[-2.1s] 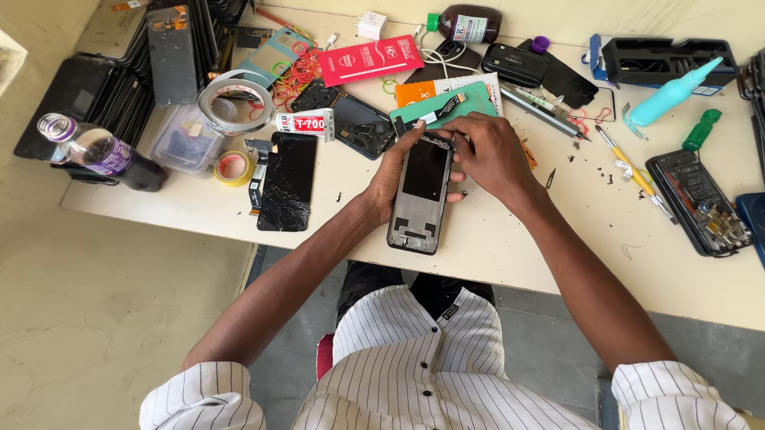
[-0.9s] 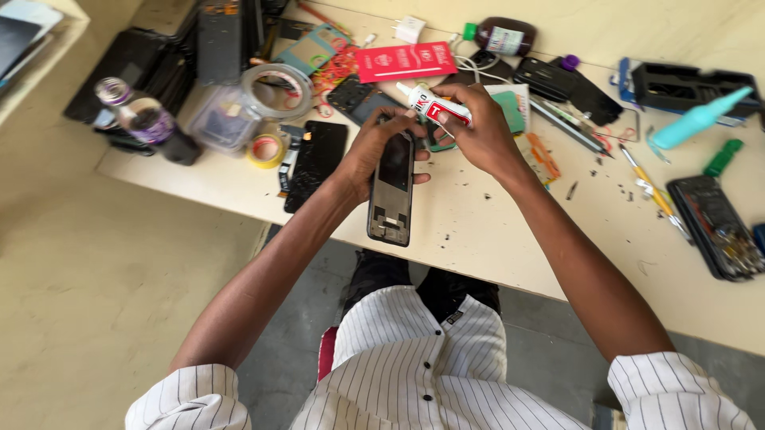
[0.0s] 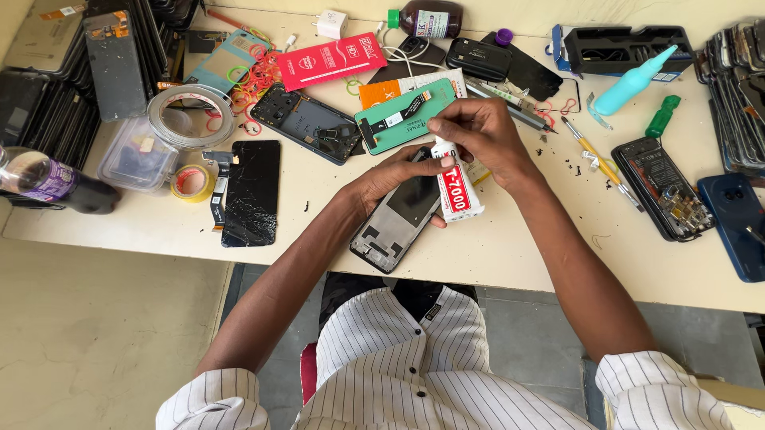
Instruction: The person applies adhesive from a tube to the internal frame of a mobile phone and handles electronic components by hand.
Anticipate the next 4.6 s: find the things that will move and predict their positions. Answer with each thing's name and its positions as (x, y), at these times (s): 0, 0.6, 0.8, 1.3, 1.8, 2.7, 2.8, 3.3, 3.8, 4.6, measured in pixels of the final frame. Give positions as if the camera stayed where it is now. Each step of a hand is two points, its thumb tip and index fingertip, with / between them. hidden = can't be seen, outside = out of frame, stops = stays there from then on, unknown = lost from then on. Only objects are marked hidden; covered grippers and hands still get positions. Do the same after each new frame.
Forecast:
phone frame: (398, 215) (395, 215) (393, 216) (393, 219) (393, 220) (393, 222) (395, 222) (405, 198) (397, 184) (405, 188)
T-7000 adhesive tube: (454, 183) (425, 179) (421, 180) (417, 180) (416, 180) (415, 184) (415, 182) (425, 146) (405, 130) (409, 132)
small white tube cap: hidden hidden hidden (444, 141) (447, 135) (444, 139) (460, 119) hidden hidden hidden
left hand: (451, 164)/(447, 148) (438, 143)/(461, 160) (433, 136)/(458, 160) (430, 137)/(456, 156) (430, 143)/(452, 160) (432, 143)/(454, 160) (432, 141)/(452, 163) (397, 123)/(437, 122) (378, 96)/(412, 96) (392, 118)/(423, 114)
right hand: (434, 127)/(435, 133) (446, 134)/(450, 131) (448, 132)/(452, 131) (445, 133)/(446, 123) (454, 131)/(453, 104) (452, 135)/(443, 127) (467, 116)/(459, 104) (467, 119)/(461, 111) (425, 161)/(430, 147) (435, 154)/(424, 149)

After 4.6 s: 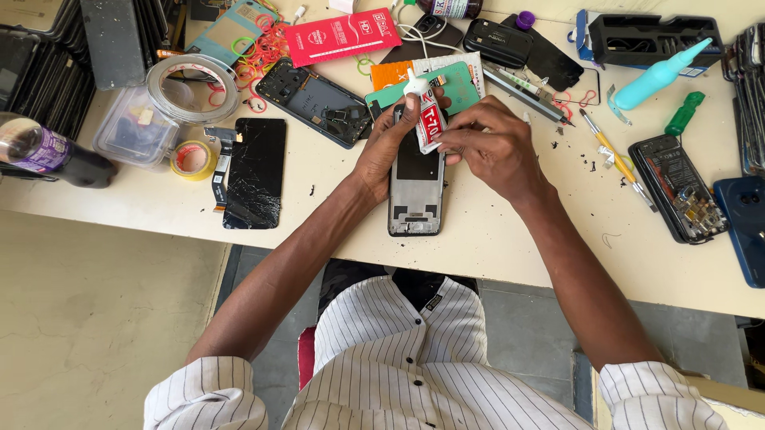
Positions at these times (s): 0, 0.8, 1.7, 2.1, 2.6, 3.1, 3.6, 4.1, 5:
phone frame: (417, 174) (422, 171) (439, 168) (438, 172) stops
T-7000 adhesive tube: (427, 115) (442, 112) (467, 111) (455, 120) (449, 122) stops
left hand: (409, 98)/(440, 95) (404, 102)/(434, 91) (389, 112)/(417, 107) (380, 105)/(414, 109) stops
right hand: (450, 139)/(440, 134) (443, 138)/(445, 118) (483, 108)/(479, 96) (458, 130)/(461, 102) (454, 131)/(456, 107) stops

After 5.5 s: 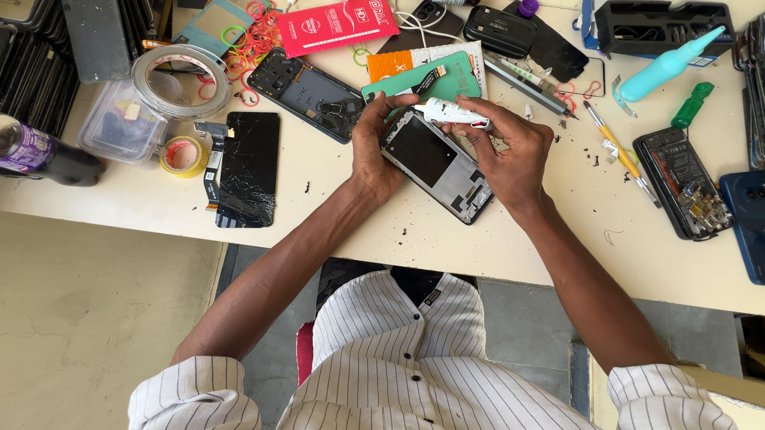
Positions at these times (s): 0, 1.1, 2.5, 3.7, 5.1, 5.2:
phone frame: (436, 165) (436, 149) (445, 120) stops
T-7000 adhesive tube: (453, 113) (494, 87) (450, 133) (435, 145) stops
left hand: (378, 94)/(413, 102) (357, 90)/(391, 96) (389, 93)/(438, 73) (356, 90)/(433, 72) stops
right hand: (463, 121)/(463, 96) (507, 93)/(507, 76) (459, 139)/(458, 111) (447, 150)/(444, 126) stops

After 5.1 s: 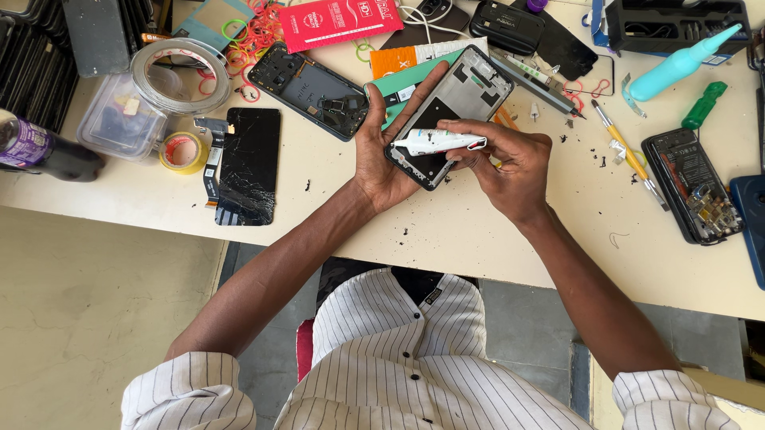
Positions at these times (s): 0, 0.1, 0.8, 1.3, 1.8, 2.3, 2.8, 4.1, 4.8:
T-7000 adhesive tube: (442, 142) (439, 143) (445, 140) (447, 138) (449, 136) (452, 131) (454, 129) (459, 124) (465, 120)
right hand: (453, 148)/(452, 123) (451, 148)/(450, 124) (457, 144)/(454, 121) (459, 141)/(456, 117) (459, 141)/(458, 116) (464, 136)/(464, 112) (466, 134)/(466, 111) (470, 131)/(471, 107) (477, 123)/(478, 102)

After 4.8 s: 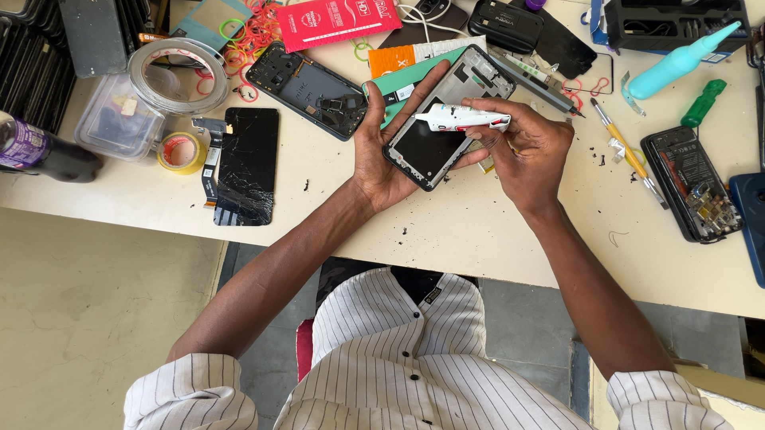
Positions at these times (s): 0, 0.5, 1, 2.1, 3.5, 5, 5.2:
T-7000 adhesive tube: (465, 118) (467, 116) (469, 115) (477, 109) (489, 100) (497, 93) (499, 92)
right hand: (477, 122)/(478, 100) (478, 120)/(481, 99) (480, 119)/(484, 96) (487, 113)/(491, 90) (496, 106)/(502, 81) (505, 101)/(513, 76) (509, 98)/(515, 75)

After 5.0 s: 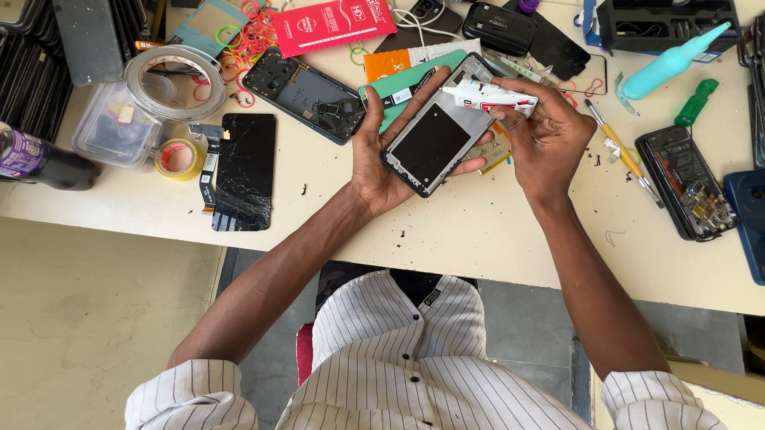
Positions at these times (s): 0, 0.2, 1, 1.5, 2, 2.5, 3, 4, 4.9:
T-7000 adhesive tube: (491, 96) (493, 94) (497, 92) (502, 90) (505, 86) (507, 84) (511, 82) (518, 83) (525, 80)
right hand: (499, 103)/(506, 79) (504, 100)/(509, 77) (506, 100)/(512, 75) (510, 97)/(518, 72) (513, 94)/(524, 69) (513, 92)/(525, 66) (515, 89)/(529, 65) (523, 91)/(535, 66) (527, 88)/(542, 65)

